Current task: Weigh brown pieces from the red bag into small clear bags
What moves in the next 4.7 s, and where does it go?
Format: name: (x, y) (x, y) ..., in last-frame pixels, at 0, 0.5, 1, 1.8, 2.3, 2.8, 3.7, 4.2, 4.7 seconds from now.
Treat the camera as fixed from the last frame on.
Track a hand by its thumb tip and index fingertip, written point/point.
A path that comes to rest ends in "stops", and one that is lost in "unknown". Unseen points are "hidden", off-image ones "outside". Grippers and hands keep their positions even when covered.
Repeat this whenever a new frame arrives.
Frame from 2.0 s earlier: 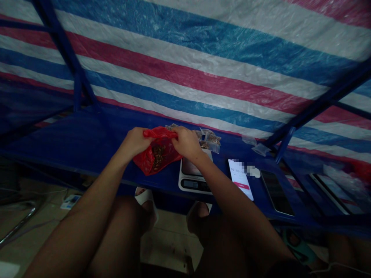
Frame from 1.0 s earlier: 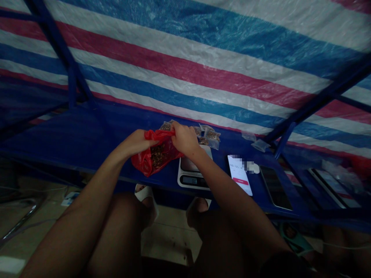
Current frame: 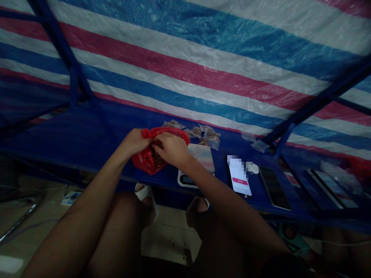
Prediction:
red plastic bag: (155, 151) (155, 150) (159, 149) (159, 147) (157, 142) (161, 139) (150, 135) (153, 138) (153, 138)
left hand: (154, 140)/(153, 142) (153, 141)/(153, 141) (151, 140)/(156, 138) (152, 140)/(158, 136) (148, 139)/(155, 119) (156, 135)/(159, 126) (152, 151)/(156, 148) stops
right hand: (155, 143)/(155, 142) (156, 144)/(157, 143) (160, 145)/(160, 145) (163, 150)/(159, 150) (160, 154)/(157, 146) (158, 156)/(154, 152) (158, 148)/(154, 150) (161, 145)/(156, 147) (162, 143)/(157, 146)

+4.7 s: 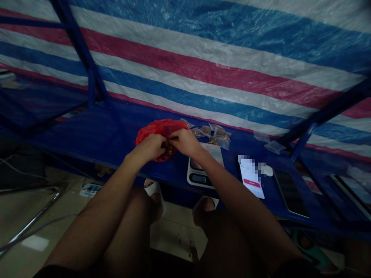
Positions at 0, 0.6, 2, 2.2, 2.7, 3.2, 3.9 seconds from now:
pinch of brown pieces: (169, 140) (175, 138) (206, 146) (206, 147) (205, 154) stops
left hand: (164, 148)/(167, 148) (164, 146)/(168, 146) (169, 148)/(170, 149) (170, 148)/(171, 149) (171, 147)/(172, 148) (175, 145)/(176, 145) (207, 147)/(212, 152)
right hand: (172, 141)/(167, 144) (177, 138)/(172, 137) (208, 148)/(203, 146) (208, 148)/(202, 147) (207, 147)/(201, 146) (207, 143)/(202, 145) (217, 133)/(214, 136)

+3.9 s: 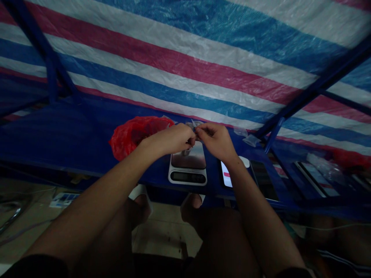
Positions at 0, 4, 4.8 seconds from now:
left hand: (187, 144)/(193, 149) (148, 146)/(151, 148) (181, 144)/(186, 146)
right hand: (196, 130)/(193, 133) (184, 136)/(178, 139) (191, 136)/(189, 139)

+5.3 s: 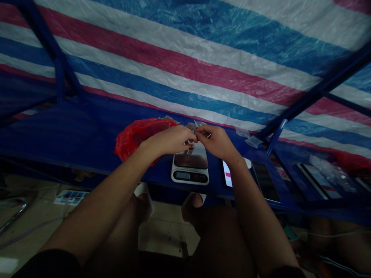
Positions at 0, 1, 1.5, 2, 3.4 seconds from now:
left hand: (189, 144)/(193, 148) (142, 139)/(148, 142) (143, 142)/(146, 142) unknown
right hand: (198, 135)/(193, 137) (153, 141)/(148, 143) (151, 139)/(151, 137) (157, 139)/(154, 139) (193, 146)/(187, 149)

